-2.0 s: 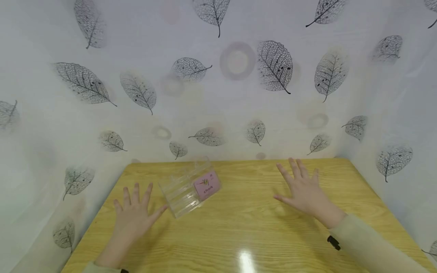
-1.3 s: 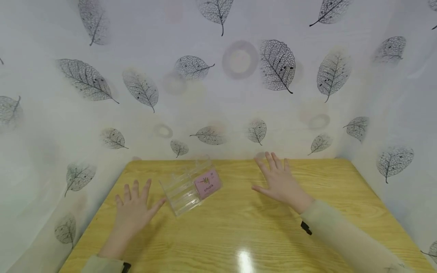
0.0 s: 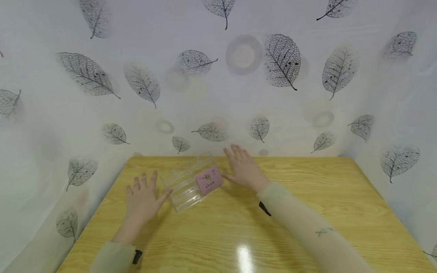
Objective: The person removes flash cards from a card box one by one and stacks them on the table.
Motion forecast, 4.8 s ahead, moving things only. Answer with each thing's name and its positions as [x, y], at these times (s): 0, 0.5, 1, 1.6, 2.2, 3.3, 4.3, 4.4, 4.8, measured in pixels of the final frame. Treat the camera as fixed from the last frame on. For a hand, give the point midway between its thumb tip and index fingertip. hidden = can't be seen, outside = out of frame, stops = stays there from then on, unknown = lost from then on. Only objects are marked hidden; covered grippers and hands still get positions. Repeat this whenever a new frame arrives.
clear plastic card box: [191, 184] [191, 184] [192, 183] [194, 182] [198, 181] [214, 181] [231, 182] [232, 182] [237, 185]
pink chalk flash card: [209, 180] [209, 180] [207, 181] [209, 180] [214, 182] [228, 186] [244, 190] [246, 190] [251, 192]
left hand: [162, 179] [166, 179] [167, 180] [168, 180] [174, 177] [189, 175] [206, 173] [207, 173] [212, 172]
right hand: [223, 161] [212, 165] [209, 169] unknown

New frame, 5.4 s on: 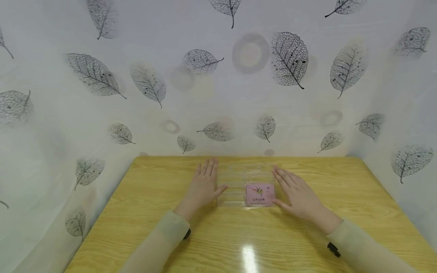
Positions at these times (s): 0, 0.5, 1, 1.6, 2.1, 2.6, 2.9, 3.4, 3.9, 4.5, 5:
left hand: [222, 173] [229, 174] [235, 176] [237, 180] stops

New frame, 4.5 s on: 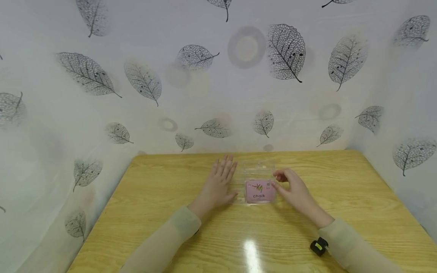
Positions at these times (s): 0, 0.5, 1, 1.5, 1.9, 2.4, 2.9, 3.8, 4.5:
pink chalk flash card: [259, 190] [259, 190] [259, 190] [260, 191] [261, 190] [262, 190] [264, 189] [264, 188] [268, 184]

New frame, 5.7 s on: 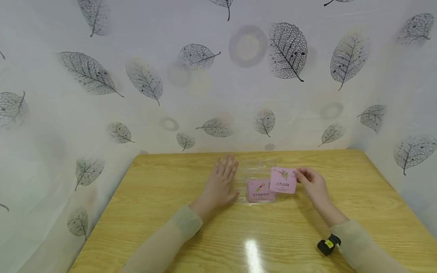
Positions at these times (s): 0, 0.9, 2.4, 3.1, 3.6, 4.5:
pink chalk flash card: [283, 180] [294, 182] [299, 189] [296, 196] stops
right hand: [296, 172] [307, 173] [311, 181] [313, 181] [312, 181] [308, 176]

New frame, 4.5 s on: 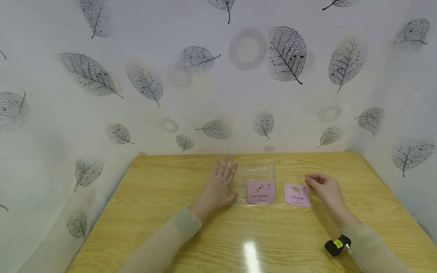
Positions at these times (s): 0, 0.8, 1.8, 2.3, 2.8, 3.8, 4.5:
right hand: [306, 178] [296, 177] [285, 179] [281, 182] [278, 184] [272, 186] [272, 184]

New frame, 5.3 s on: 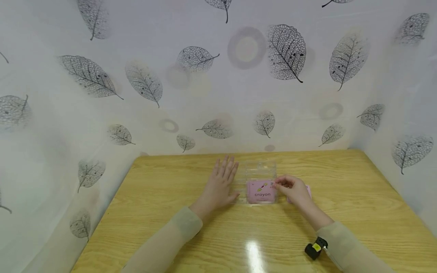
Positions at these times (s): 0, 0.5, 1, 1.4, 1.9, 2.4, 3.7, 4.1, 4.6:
pink crayon flash card: [262, 190] [264, 190] [265, 188] [265, 189] [266, 187] [267, 183] [275, 182] [278, 183] [283, 183]
right hand: [274, 185] [275, 184] [277, 181] [277, 181] [278, 179] [280, 177] [288, 176] [291, 175] [296, 176]

